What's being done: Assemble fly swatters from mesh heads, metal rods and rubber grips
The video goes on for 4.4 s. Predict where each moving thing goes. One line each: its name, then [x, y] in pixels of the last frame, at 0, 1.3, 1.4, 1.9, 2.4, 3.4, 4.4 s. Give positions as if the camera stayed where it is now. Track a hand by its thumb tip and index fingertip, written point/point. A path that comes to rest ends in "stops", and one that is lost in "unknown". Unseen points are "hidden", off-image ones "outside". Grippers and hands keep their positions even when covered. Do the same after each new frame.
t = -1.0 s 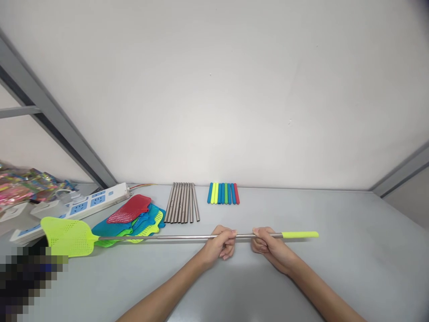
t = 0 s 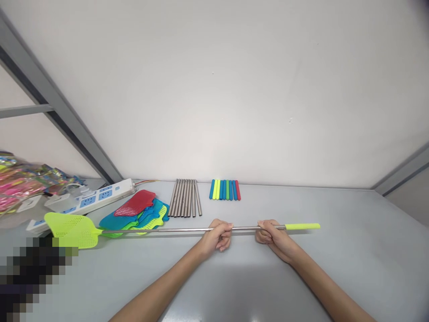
lime green telescopic fly swatter: [182, 230] [178, 225] [177, 224] [174, 222] [172, 221] [170, 218] [167, 227]
left hand: [232, 225]/[221, 237] [226, 220]/[213, 232] [224, 220]/[211, 231] [217, 219]/[204, 230] [208, 218]/[194, 228] [203, 215]/[189, 226] [214, 217]/[201, 231]
right hand: [259, 221]/[274, 236] [268, 216]/[281, 230] [267, 216]/[281, 230] [269, 216]/[282, 230] [270, 215]/[285, 229] [276, 212]/[290, 225] [286, 204]/[294, 200]

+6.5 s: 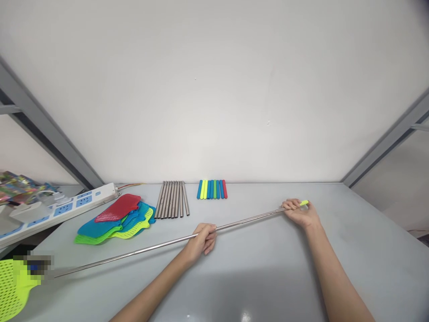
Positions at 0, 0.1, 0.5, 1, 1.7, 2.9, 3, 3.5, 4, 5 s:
lime green telescopic fly swatter: [163, 244] [164, 244] [165, 242] [167, 242] [169, 241] [210, 226] [215, 223] [235, 215] [245, 223] [248, 224]
left hand: [216, 226]/[206, 239] [217, 227]/[206, 239] [216, 226]/[204, 240] [213, 224]/[203, 239] [216, 223]/[208, 240] [207, 217]/[217, 221] [204, 216]/[215, 220] [186, 209]/[196, 216] [205, 219]/[215, 243] [211, 225]/[210, 243]
right hand: [307, 202]/[303, 204] [309, 203]/[303, 203] [307, 204]/[300, 201] [310, 196]/[294, 190] [310, 199]/[297, 194] [244, 209]/[237, 216] [247, 207]/[242, 215] [258, 202]/[258, 212] [238, 213]/[233, 223] [235, 220]/[233, 219]

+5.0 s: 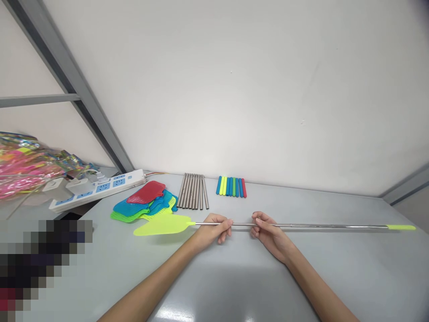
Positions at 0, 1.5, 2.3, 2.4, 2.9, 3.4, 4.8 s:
lime green telescopic fly swatter: [273, 225] [274, 234] [272, 237] [272, 238] [276, 240] [277, 241] [296, 236]
left hand: [233, 220]/[231, 237] [237, 229]/[242, 253] [239, 231]/[245, 258] [240, 232]/[244, 259] [242, 234]/[239, 263] [241, 235]/[243, 265] [213, 205]/[217, 218]
right hand: [257, 220]/[255, 218] [256, 225]/[259, 255] [256, 226]/[256, 260] [254, 227]/[255, 260] [252, 229]/[251, 263] [249, 231]/[248, 266] [262, 216]/[258, 240]

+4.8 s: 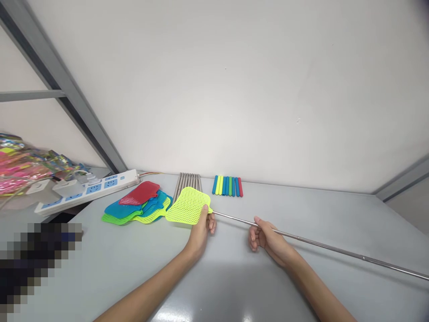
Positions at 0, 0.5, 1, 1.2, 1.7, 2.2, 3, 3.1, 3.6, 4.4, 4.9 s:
left hand: [208, 206]/[212, 219] [210, 209]/[215, 223] [212, 213]/[218, 225] [214, 212]/[220, 225] [219, 213]/[220, 229] [209, 213]/[215, 228] [218, 216]/[223, 230] [218, 216]/[224, 230] [219, 216]/[223, 230] [218, 217]/[225, 231] [223, 220]/[229, 237]
right hand: [257, 216]/[254, 240] [256, 218]/[256, 242] [255, 219]/[254, 244] [254, 220]/[253, 245] [254, 221]/[257, 246] [252, 221]/[254, 248] [252, 222]/[255, 248] [251, 223]/[255, 249] [252, 220]/[253, 247] [251, 221]/[252, 249] [251, 221]/[250, 250]

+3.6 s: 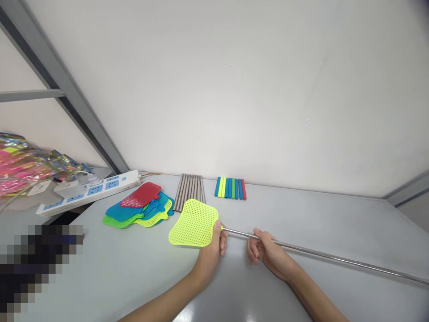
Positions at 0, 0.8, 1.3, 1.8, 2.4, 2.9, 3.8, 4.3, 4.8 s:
lime green telescopic fly swatter: [297, 248] [292, 248] [294, 250] [297, 252] [295, 249] [296, 248] [287, 241] [277, 228] [274, 229]
left hand: [222, 223]/[226, 237] [221, 223]/[228, 238] [226, 227]/[233, 244] [228, 230]/[235, 249] [229, 231]/[234, 253] [230, 231]/[234, 254] [218, 226]/[225, 247] [202, 215]/[212, 229] [205, 219]/[215, 227]
right hand: [257, 227]/[258, 257] [256, 227]/[257, 258] [256, 228]/[254, 260] [254, 229]/[253, 262] [248, 230]/[252, 262] [245, 230]/[250, 261] [249, 223]/[257, 248] [272, 213]/[277, 237] [268, 219]/[277, 243]

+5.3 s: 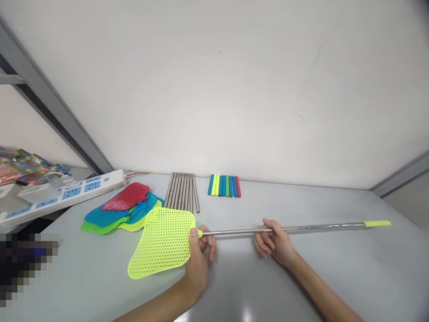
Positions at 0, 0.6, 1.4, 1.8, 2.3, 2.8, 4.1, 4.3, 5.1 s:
lime green telescopic fly swatter: [261, 231] [266, 233] [273, 237] [270, 246] [272, 250] [276, 255] [279, 258] [280, 259] [288, 255]
left hand: [194, 228]/[211, 246] [196, 229]/[210, 253] [201, 232]/[214, 257] [207, 240]/[218, 267] unknown
right hand: [264, 220]/[276, 247] [263, 222]/[275, 252] [261, 225]/[270, 260] [253, 233]/[263, 271] [252, 234]/[259, 276] [250, 237]/[254, 280] [246, 239]/[249, 283] [246, 240]/[248, 283] [245, 235]/[251, 264]

